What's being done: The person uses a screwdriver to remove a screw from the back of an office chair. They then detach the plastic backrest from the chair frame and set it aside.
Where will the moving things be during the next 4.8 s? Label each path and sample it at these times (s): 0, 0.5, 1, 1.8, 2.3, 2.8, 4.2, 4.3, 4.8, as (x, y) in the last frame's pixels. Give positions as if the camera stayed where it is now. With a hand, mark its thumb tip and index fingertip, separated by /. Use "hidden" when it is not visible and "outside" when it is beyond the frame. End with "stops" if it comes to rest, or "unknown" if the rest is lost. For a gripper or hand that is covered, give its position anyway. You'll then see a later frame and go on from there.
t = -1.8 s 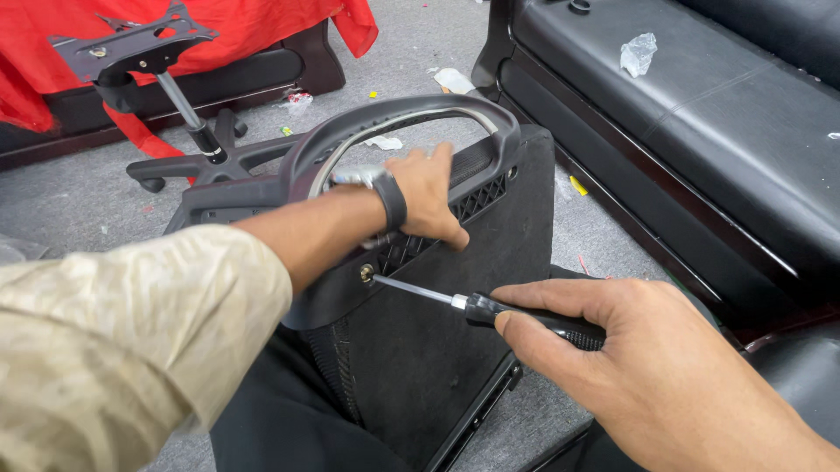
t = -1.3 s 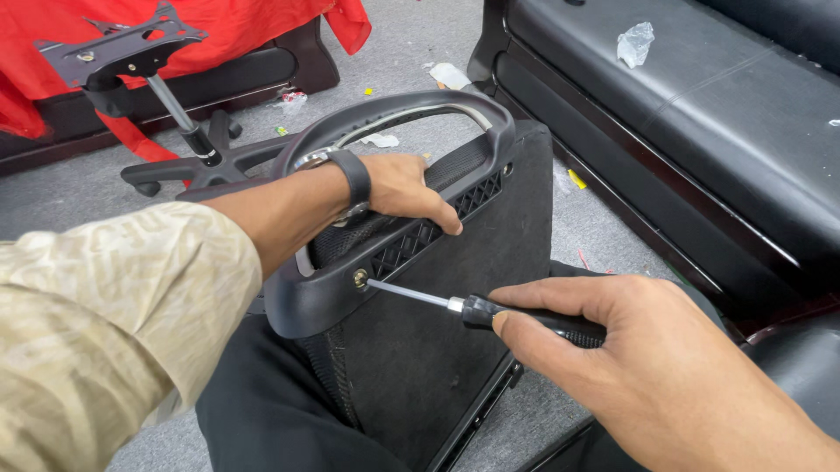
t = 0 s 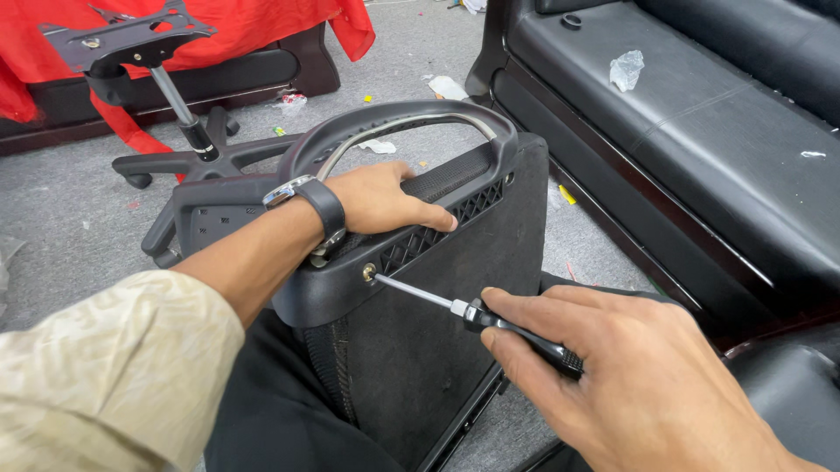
black-handled screwdriver: (479, 317) (478, 313) (495, 317) (489, 320) (489, 322) (500, 313) (482, 309) (482, 309) (491, 310)
left hand: (449, 226)/(406, 183) (407, 305)/(401, 310) (397, 298)/(390, 302) (410, 191)/(394, 189) (440, 231)/(384, 193) stops
right hand: (498, 351)/(503, 304) (503, 338)/(510, 306) (579, 293)/(525, 346) (501, 338)/(517, 361) (535, 304)/(526, 340) (545, 300)/(543, 365) (513, 340)/(527, 315) (513, 346)/(527, 311) (552, 298)/(536, 298)

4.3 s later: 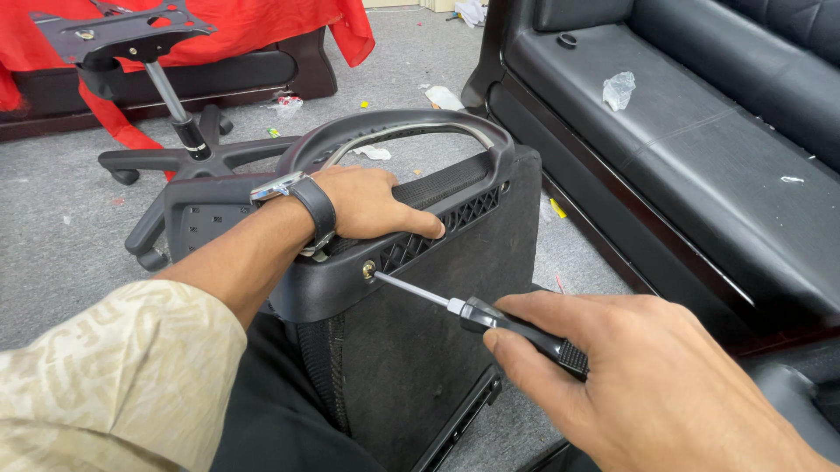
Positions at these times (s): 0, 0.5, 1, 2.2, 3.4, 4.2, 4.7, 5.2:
right hand: (510, 351)/(523, 319) (548, 306)/(531, 306) (554, 297)/(594, 400) (493, 307)/(503, 302) (510, 338)/(516, 302) (502, 303)/(515, 301) (494, 335)/(509, 308) (533, 308)/(518, 313)

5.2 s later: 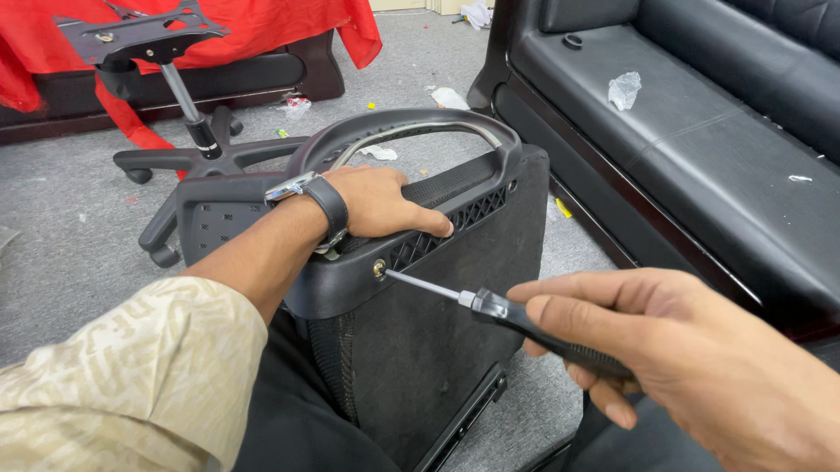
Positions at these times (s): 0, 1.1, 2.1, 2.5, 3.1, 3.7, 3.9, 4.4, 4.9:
black-handled screwdriver: (499, 311) (491, 309) (492, 327) (497, 315) (496, 316) (495, 321) (497, 323) (490, 319) (487, 322)
right hand: (539, 308)/(524, 314) (513, 343)/(526, 303) (564, 307)/(564, 389) (540, 348)/(519, 339) (531, 356)/(539, 325) (535, 303)/(593, 398) (525, 309)/(571, 383) (516, 322)/(520, 308) (513, 321)/(508, 306)

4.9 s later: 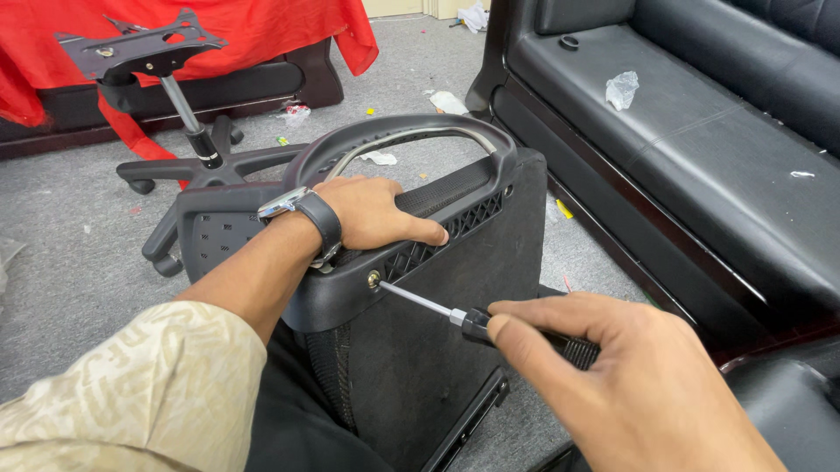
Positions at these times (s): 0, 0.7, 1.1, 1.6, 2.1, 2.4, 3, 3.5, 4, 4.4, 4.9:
black-handled screwdriver: (482, 326) (492, 336) (489, 335) (488, 331) (496, 335) (498, 340) (496, 323) (487, 327) (498, 319) (498, 326) (495, 327)
right hand: (508, 325)/(503, 310) (570, 312)/(539, 380) (510, 341)/(531, 380) (533, 390)/(527, 338) (556, 320)/(542, 325) (565, 318)/(543, 382) (544, 335)/(562, 366) (511, 370)/(502, 316) (560, 344)/(534, 305) (560, 297)/(547, 371) (545, 331)/(567, 372)

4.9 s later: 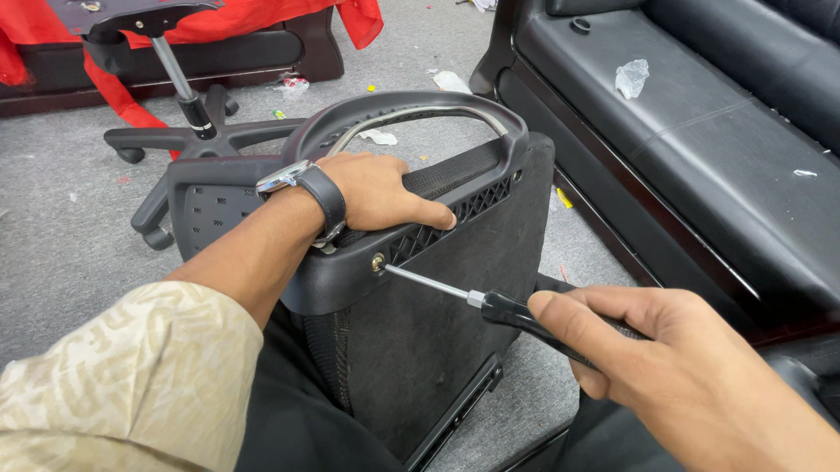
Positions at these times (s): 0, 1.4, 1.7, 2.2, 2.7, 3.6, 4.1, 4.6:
black-handled screwdriver: (501, 309) (514, 301) (510, 305) (506, 304) (498, 304) (499, 302) (514, 292) (501, 305)
right hand: (554, 315)/(572, 358) (598, 290)/(562, 322) (595, 279)/(563, 343) (553, 306)/(570, 365) (540, 357)/(527, 298) (563, 294)/(545, 276) (582, 277)/(546, 302) (550, 304)/(543, 354)

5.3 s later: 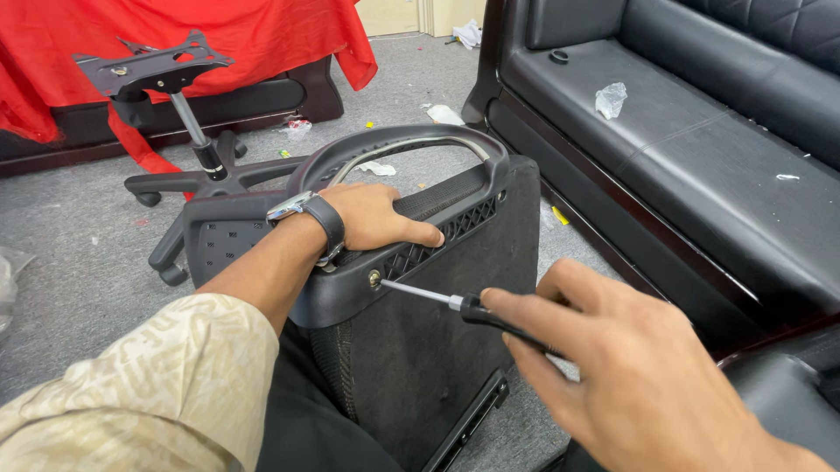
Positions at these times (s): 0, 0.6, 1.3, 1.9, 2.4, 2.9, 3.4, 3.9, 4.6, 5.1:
black-handled screwdriver: (479, 309) (488, 296) (485, 326) (479, 313) (485, 315) (489, 299) (494, 306) stops
right hand: (519, 353)/(495, 299) (538, 272)/(530, 266) (503, 307)/(523, 368) (506, 355)/(496, 303) (533, 343)/(534, 303) (527, 275)/(533, 303) (541, 288)/(556, 327) (499, 317)/(513, 274) (522, 294)/(517, 277) (516, 317)/(526, 282)

